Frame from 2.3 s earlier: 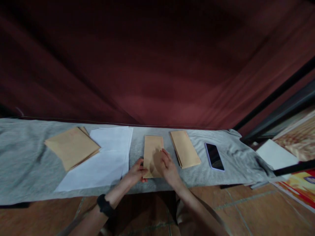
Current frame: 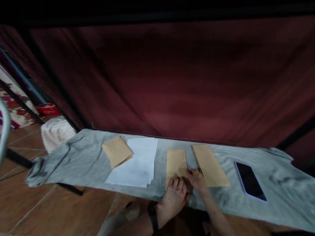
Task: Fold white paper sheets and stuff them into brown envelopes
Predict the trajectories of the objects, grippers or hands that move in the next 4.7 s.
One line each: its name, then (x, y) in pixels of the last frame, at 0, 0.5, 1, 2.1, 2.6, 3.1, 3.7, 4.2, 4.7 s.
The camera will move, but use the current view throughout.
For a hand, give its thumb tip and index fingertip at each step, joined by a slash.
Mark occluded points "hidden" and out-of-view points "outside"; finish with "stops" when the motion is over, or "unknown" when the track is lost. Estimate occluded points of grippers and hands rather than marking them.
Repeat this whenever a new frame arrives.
brown envelope: (177, 168) (177, 157) (172, 157) (175, 163) (175, 161) (174, 161) (176, 162) (177, 157) (177, 156)
left hand: (189, 196)/(185, 184) (176, 169)/(176, 166) (173, 165)/(173, 163) (168, 170)/(168, 166) (184, 160)/(183, 152) (177, 174)/(178, 166) (168, 180)/(167, 165) (176, 174)/(173, 159) (177, 171)/(175, 170)
right hand: (187, 171)/(186, 174) (189, 163)/(186, 164) (177, 169)/(177, 169) (173, 180)/(172, 170) (172, 179)/(176, 170) (173, 179)/(175, 169) (178, 180)/(177, 169) (179, 179)/(176, 167) (181, 168)/(178, 171)

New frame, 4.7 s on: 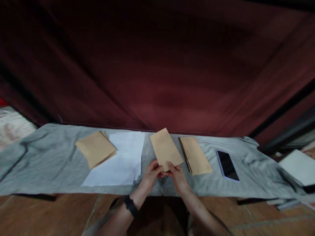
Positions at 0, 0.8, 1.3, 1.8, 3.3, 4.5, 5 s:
brown envelope: (166, 150) (172, 146) (170, 154) (169, 156) (169, 154) (169, 152) (160, 151)
left hand: (166, 165)/(164, 164) (173, 166)/(170, 163) (165, 168)/(166, 160) (181, 194)/(178, 173) (168, 173)/(168, 163) (169, 178)/(169, 164) (160, 160)/(162, 163)
right hand: (170, 162)/(167, 165) (185, 157)/(186, 161) (176, 170)/(176, 168) (180, 168)/(180, 161) (169, 173)/(168, 162) (177, 162)/(176, 161) (167, 160)/(166, 162)

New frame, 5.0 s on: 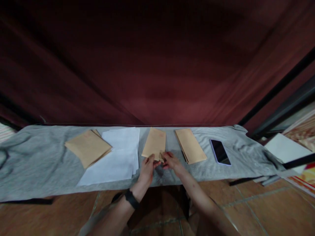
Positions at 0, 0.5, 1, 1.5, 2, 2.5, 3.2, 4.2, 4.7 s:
brown envelope: (155, 144) (159, 146) (159, 148) (159, 147) (160, 145) (161, 144) (160, 151) stops
left hand: (155, 154)/(158, 156) (165, 165)/(167, 165) (165, 171)/(163, 158) (154, 165)/(155, 153) (159, 158)/(152, 146) (162, 161)/(161, 154) (156, 163)/(152, 153) (166, 144)/(165, 137) (168, 170)/(168, 158)
right hand: (162, 152)/(161, 155) (165, 158)/(165, 157) (168, 162)/(165, 154) (164, 165)/(163, 155) (166, 161)/(164, 152) (166, 153)/(163, 153) (171, 160)/(170, 155) (170, 161)/(169, 154) unknown

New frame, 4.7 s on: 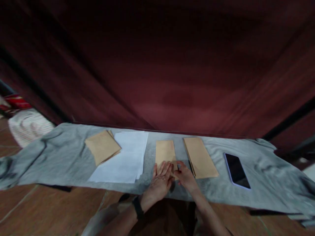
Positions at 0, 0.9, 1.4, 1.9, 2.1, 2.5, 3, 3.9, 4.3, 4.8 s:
brown envelope: (165, 157) (168, 155) (167, 155) (166, 154) (162, 142) (166, 151) (167, 156) stops
left hand: (172, 180)/(174, 167) (169, 180)/(176, 173) (170, 181)/(174, 176) (164, 172)/(170, 164) (161, 159)/(163, 154) (167, 164)/(164, 162) (164, 166)/(159, 158) (170, 158)/(171, 150) (171, 153)/(172, 146) (160, 166)/(160, 154)

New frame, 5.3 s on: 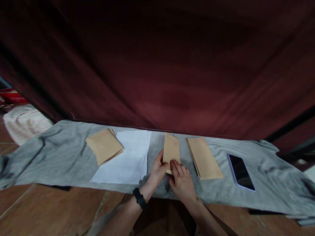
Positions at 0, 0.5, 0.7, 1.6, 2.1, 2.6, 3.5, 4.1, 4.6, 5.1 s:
brown envelope: (171, 152) (181, 149) (175, 148) (176, 145) (202, 147) (204, 154) stops
white paper sheet: (127, 156) (127, 156) (127, 156) (127, 156) (127, 156) (127, 156) (129, 155) (128, 154) (156, 167) (171, 162)
left hand: (169, 164)/(168, 151) (177, 166)/(173, 159) (176, 168)/(175, 164) (176, 166)/(174, 159) (179, 169)/(177, 165) (179, 170)/(177, 166) (152, 159)/(147, 149) (139, 160)/(139, 158) (173, 174)/(173, 173) (158, 164)/(156, 154)

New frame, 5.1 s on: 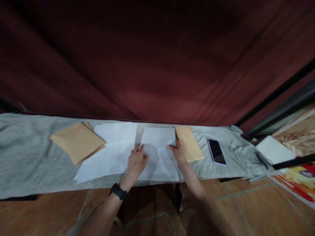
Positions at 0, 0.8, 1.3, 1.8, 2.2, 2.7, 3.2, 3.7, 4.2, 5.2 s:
left hand: (146, 155)/(143, 146) (149, 150)/(149, 144) (158, 153)/(152, 144) (151, 156)/(144, 146) (163, 179)/(163, 160) (152, 167)/(153, 169) (148, 160)/(147, 162) (144, 151)/(142, 156) unknown

